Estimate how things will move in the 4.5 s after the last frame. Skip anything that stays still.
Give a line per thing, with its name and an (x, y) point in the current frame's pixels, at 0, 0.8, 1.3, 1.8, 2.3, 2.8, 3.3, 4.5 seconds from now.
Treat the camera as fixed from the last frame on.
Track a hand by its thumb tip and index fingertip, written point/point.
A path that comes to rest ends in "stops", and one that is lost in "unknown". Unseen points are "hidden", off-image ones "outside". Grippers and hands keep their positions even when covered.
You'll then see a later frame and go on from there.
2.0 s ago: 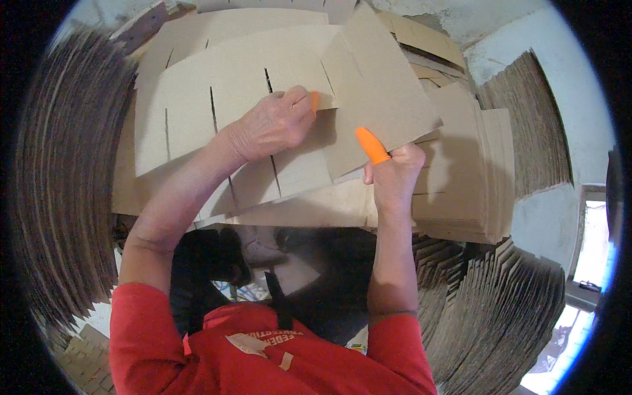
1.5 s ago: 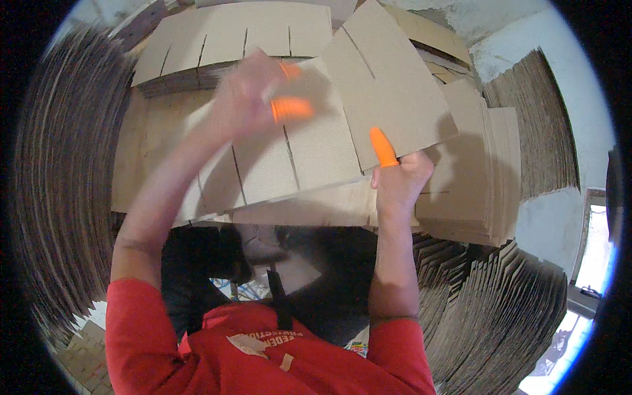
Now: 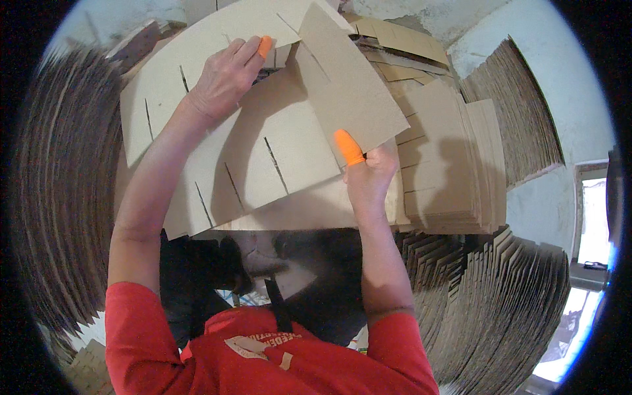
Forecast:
cardboard partition grid: (291, 136) (252, 182) (265, 166) (275, 167) (253, 161) (235, 179) (237, 175) (244, 166)
long slotted cardboard strip: (247, 153) (230, 169) (240, 159) (266, 142) (236, 141) stops
long slotted cardboard strip: (217, 54) (201, 171) (200, 165) (200, 165) (200, 165) (200, 165) (200, 165) (206, 116)
wide slotted cardboard sheet: (434, 148) (434, 148) (434, 148) (437, 148) (421, 133) (362, 143) (320, 159) (289, 175)
left hand: (247, 69)/(264, 43) (225, 125)/(227, 86) (178, 224)/(153, 176) (260, 180)/(255, 123) (247, 205)/(245, 193) (246, 190)/(237, 183) (237, 179)/(227, 172) (213, 107)/(211, 99)
right hand: (347, 147)/(344, 136) (299, 92)/(293, 69) (386, 105)/(400, 87) (463, 180)/(477, 168) (487, 185)/(514, 150) (437, 198)/(465, 150) (408, 201)/(418, 147) (356, 195)/(344, 148)

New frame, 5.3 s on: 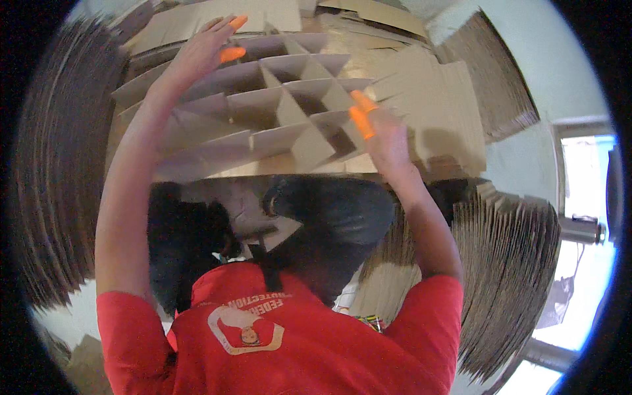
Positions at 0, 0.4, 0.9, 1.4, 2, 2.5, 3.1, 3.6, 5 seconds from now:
cardboard partition grid: (265, 107) (261, 106) (261, 106) (209, 110) (218, 113) (225, 115) (237, 110) (242, 105) (264, 106)
wide slotted cardboard sheet: (417, 109) (417, 112) (434, 32) (260, 82) (258, 87) (230, 102) (230, 96) (227, 92) (288, 101)
wide slotted cardboard sheet: hidden hidden (401, 114) (401, 114) (401, 114) (401, 114) (401, 114) (401, 114) (442, 93)
left hand: (232, 47)/(242, 22) (229, 51)/(235, 24) (208, 153)/(202, 126) (222, 148)/(219, 142) (192, 114)/(197, 114) (196, 113)/(197, 113) (194, 112)/(196, 110) (196, 102)/(197, 97) (129, 130)/(123, 107)
right hand: (356, 117)/(359, 95) (439, 127)/(450, 118) (469, 81)/(489, 65) (344, 83)/(349, 25) (333, 94)/(338, 38) (282, 103)/(264, 60) (273, 114)/(246, 67) (282, 142)/(272, 109) (455, 125)/(469, 118)

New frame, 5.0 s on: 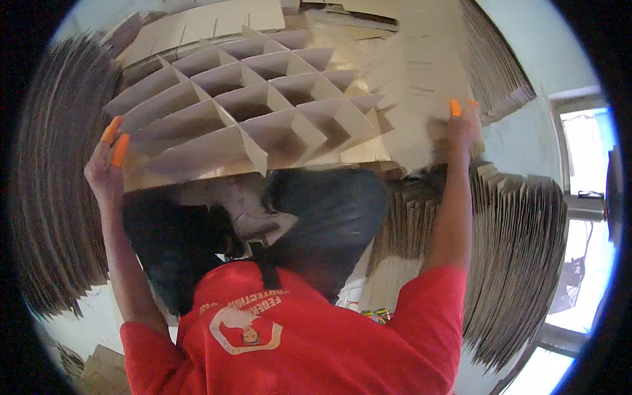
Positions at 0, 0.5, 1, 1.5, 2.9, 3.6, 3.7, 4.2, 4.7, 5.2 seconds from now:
cardboard partition grid: (252, 104) (190, 119) (179, 125) (180, 126) (180, 129) (225, 104) (229, 102) (231, 102) (216, 106) (220, 118)
wide slotted cardboard sheet: (430, 74) (146, 113) (123, 128) (127, 125) (150, 113) (157, 116) (160, 116) (169, 116) (168, 127) hidden
left hand: (125, 138)/(117, 117) (174, 166)/(167, 146) (177, 159)/(175, 154) (178, 156)/(175, 150) (116, 111)/(109, 103) (131, 101)/(128, 93) (132, 98)/(129, 91) (132, 97)/(129, 90) (123, 114)/(102, 89) (168, 110)/(174, 70)
right hand: (448, 107)/(461, 99) (300, 71)/outside (220, 88)/(214, 30) (213, 90)/(200, 36) (229, 103)/(212, 52) (214, 127)/(191, 85) (212, 133)/(193, 93) (225, 164)/(211, 141) (229, 107)/(218, 91) (250, 115)/(252, 98)

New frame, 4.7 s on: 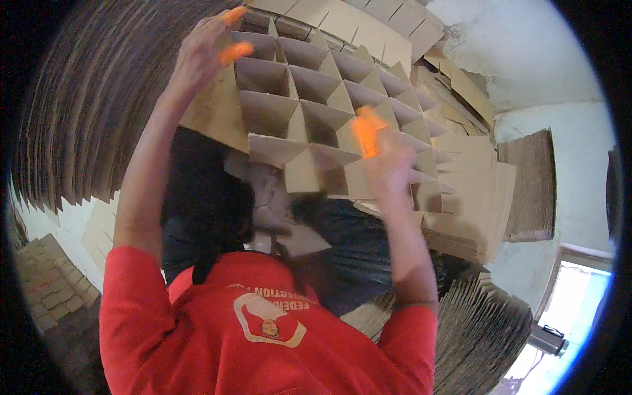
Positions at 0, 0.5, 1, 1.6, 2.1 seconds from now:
cardboard partition grid: (331, 111) (318, 117) outside hidden hidden
left hand: (246, 52)/(244, 12) (284, 81)/(321, 52) (368, 44)/(398, 24) unknown
right hand: (360, 131)/(362, 111) (358, 141)/(364, 126) (444, 139)/(464, 120) (387, 199)/(393, 188) (382, 254)/(397, 245)

